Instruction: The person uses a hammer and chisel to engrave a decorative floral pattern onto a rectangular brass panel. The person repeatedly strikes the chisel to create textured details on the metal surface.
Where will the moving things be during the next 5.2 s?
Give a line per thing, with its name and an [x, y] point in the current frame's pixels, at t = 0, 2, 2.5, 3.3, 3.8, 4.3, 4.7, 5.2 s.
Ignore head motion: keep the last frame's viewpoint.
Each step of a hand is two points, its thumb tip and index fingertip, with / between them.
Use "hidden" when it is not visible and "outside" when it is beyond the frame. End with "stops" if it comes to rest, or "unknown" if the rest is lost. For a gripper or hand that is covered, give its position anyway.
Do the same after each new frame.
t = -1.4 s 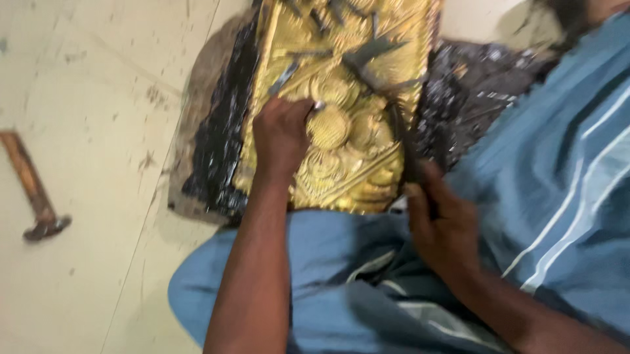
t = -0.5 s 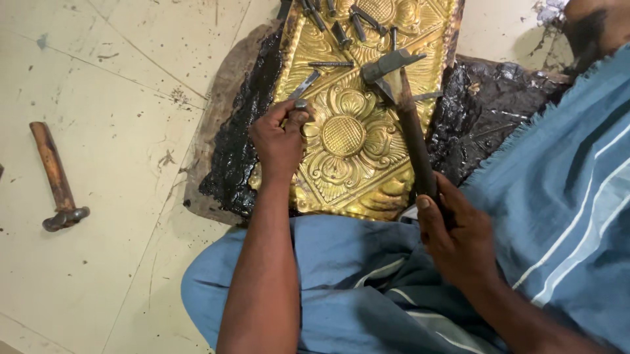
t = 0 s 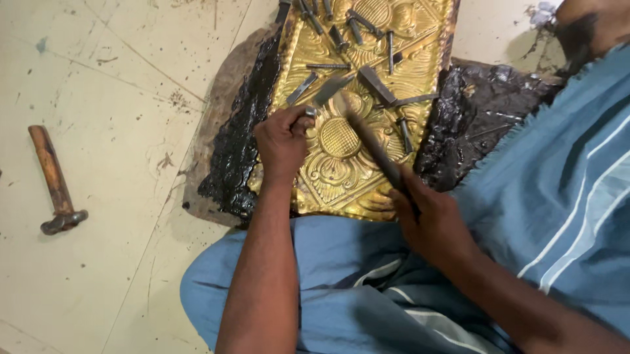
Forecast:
dark-handled cross-peen hammer: [369, 141] hidden [368, 203] [388, 194] [397, 200] [411, 150] [398, 126] [547, 77]
short flat steel chisel: [309, 113] [341, 88] stops
slim steel chasing chisel: hidden hidden outside [264, 99] [282, 129] [293, 109] [302, 107] [304, 108]
left hand: [309, 113]/[311, 102] outside outside [248, 66]/[255, 72] [286, 126]/[286, 115] [299, 119]/[295, 101] [309, 116]/[309, 106] [310, 117]/[310, 106]

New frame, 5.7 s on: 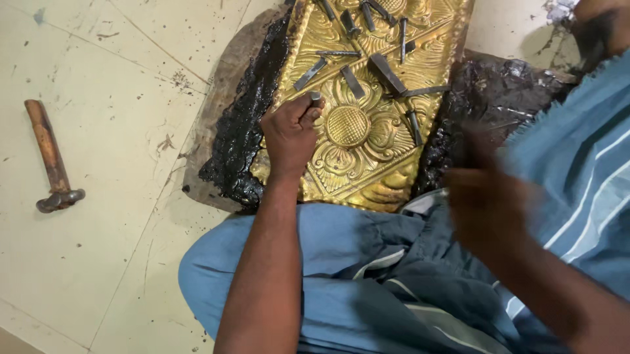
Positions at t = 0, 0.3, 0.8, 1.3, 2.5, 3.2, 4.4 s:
dark-handled cross-peen hammer: [474, 143] [519, 92] [400, 105] [384, 130] [399, 145] [430, 115] [393, 130]
slim steel chasing chisel: [315, 99] [314, 102] [320, 101] [324, 104] [341, 109] [312, 100] [322, 109]
left hand: [318, 107]/[316, 95] [315, 109]/[317, 94] [320, 107]/[322, 97] [323, 105]/[324, 95] [326, 112]/[338, 102] [316, 111]/[321, 98] [323, 113]/[326, 101]
right hand: [476, 163]/[479, 126] [473, 158]/[471, 123] [445, 170]/[447, 135] [421, 183]/[422, 154] [418, 200]/[421, 175] [433, 192]/[443, 155] [423, 193]/[430, 159]

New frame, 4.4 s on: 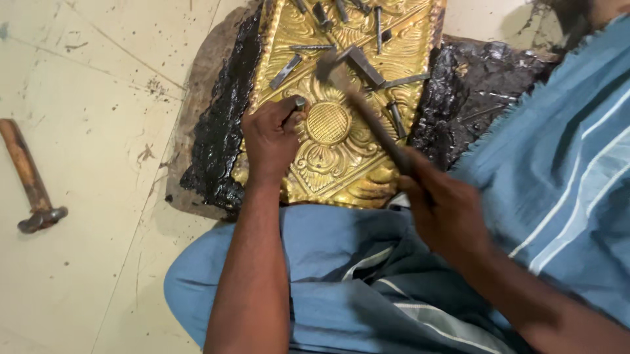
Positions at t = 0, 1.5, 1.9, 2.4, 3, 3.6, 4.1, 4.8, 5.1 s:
dark-handled cross-peen hammer: [372, 120] [440, 105] [453, 91] [388, 114] [452, 106] [357, 134] [454, 108] [378, 128] [399, 124]
slim steel chasing chisel: [299, 103] [244, 74] [279, 83] [291, 88] [297, 89] [302, 95] [313, 94] [319, 98] [318, 100]
left hand: [301, 106]/[303, 94] [258, 84]/[257, 69] [293, 92]/[292, 84] [294, 95]/[296, 92] [293, 98]/[298, 87] [309, 95]/[307, 88] [309, 102]/[311, 91] [305, 97]/[316, 91] [308, 95]/[319, 91]
right hand: [409, 183]/[414, 147] [433, 194]/[439, 169] [426, 170]/[432, 153] [416, 184]/[420, 144] [438, 168]/[445, 133] [389, 191]/[397, 154] [414, 182]/[431, 149] [396, 187]/[406, 154] [397, 185]/[409, 155]

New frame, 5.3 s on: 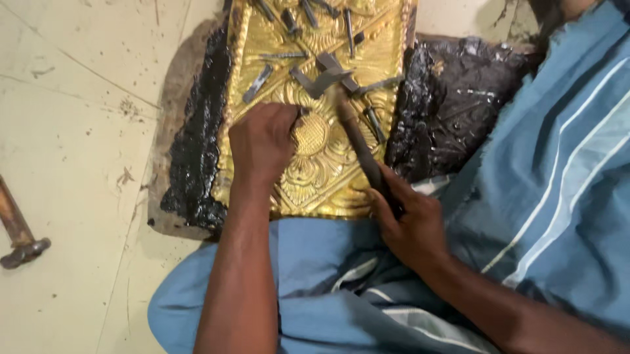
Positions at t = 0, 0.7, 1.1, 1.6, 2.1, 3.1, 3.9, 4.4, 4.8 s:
dark-handled cross-peen hammer: [357, 141] [367, 115] [362, 113] [333, 128] [379, 138] [350, 145] [359, 128] [479, 115] [478, 113]
slim steel chasing chisel: [298, 111] [274, 97] [272, 100] [268, 99] [276, 109] [291, 110] [275, 93] [278, 91] [279, 97]
left hand: [280, 106]/[294, 103] [275, 105]/[278, 97] [275, 106]/[276, 100] [273, 103]/[273, 93] [281, 111]/[275, 99] [283, 111]/[286, 105] [272, 104]/[276, 93] [275, 104]/[276, 91] [275, 111]/[277, 100]
right hand: [377, 191]/[386, 160] [385, 186]/[395, 139] [387, 186]/[392, 138] [385, 164]/[395, 116] [374, 186]/[382, 148] [371, 203]/[382, 161] [380, 199]/[388, 157] [413, 180]/[428, 133] [415, 191]/[433, 151]

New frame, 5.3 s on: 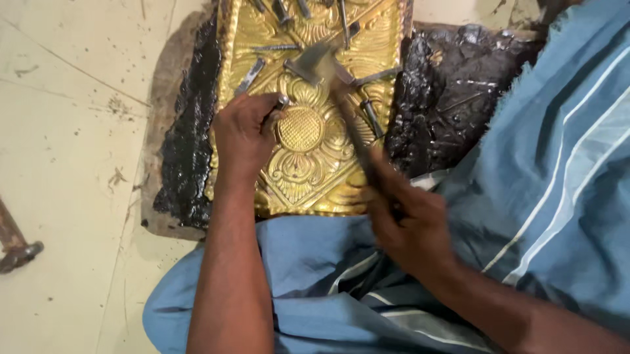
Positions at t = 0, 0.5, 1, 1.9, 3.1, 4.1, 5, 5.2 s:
dark-handled cross-peen hammer: [352, 128] [347, 151] [378, 125] [359, 121] [373, 118] [322, 138] [353, 142] [337, 153]
slim steel chasing chisel: [282, 102] [297, 105] [235, 82] [279, 92] [246, 90] [262, 101] [286, 115] [277, 112]
left hand: [283, 95]/[284, 87] [281, 100]/[294, 93] [254, 87]/[255, 84] [272, 100]/[278, 87] [256, 101]/[254, 88] [266, 97]/[265, 85] [276, 105]/[283, 99] [275, 107]/[287, 100]
right hand: [380, 201]/[387, 160] [369, 212]/[375, 170] [385, 209]/[400, 164] [377, 190]/[382, 147] [384, 202]/[398, 155] [356, 193]/[352, 148] [372, 202]/[380, 162] [366, 207]/[370, 169]

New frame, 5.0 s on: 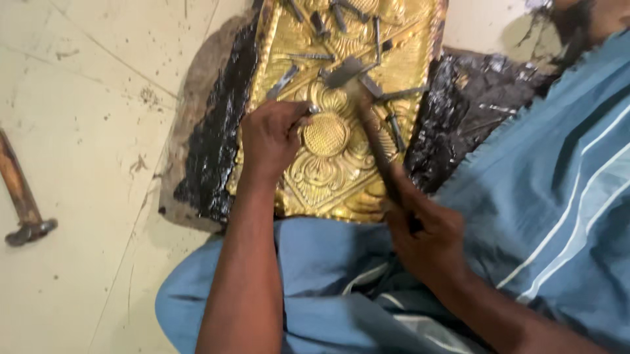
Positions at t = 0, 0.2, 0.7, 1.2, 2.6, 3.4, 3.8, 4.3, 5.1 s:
dark-handled cross-peen hammer: [376, 141] [360, 150] [418, 127] [392, 133] [367, 183] [359, 177] [356, 185] [348, 182] [351, 175]
slim steel chasing chisel: [312, 109] [304, 106] [196, 96] [284, 102] [239, 89] [271, 76] [287, 69] stops
left hand: [303, 99]/[310, 94] [301, 101]/[314, 94] [201, 89]/[195, 83] [289, 111]/[286, 99] [241, 97]/[234, 83] [346, 69]/[341, 37] [400, 63]/[413, 30] [237, 5]/outside outside
right hand: [390, 202]/[402, 163] [384, 206]/[393, 169] [426, 196]/[441, 151] [414, 203]/[422, 154] [393, 224]/[384, 200] [370, 216]/[366, 194] [365, 213]/[362, 196] [361, 214]/[358, 202] [365, 208]/[359, 203]

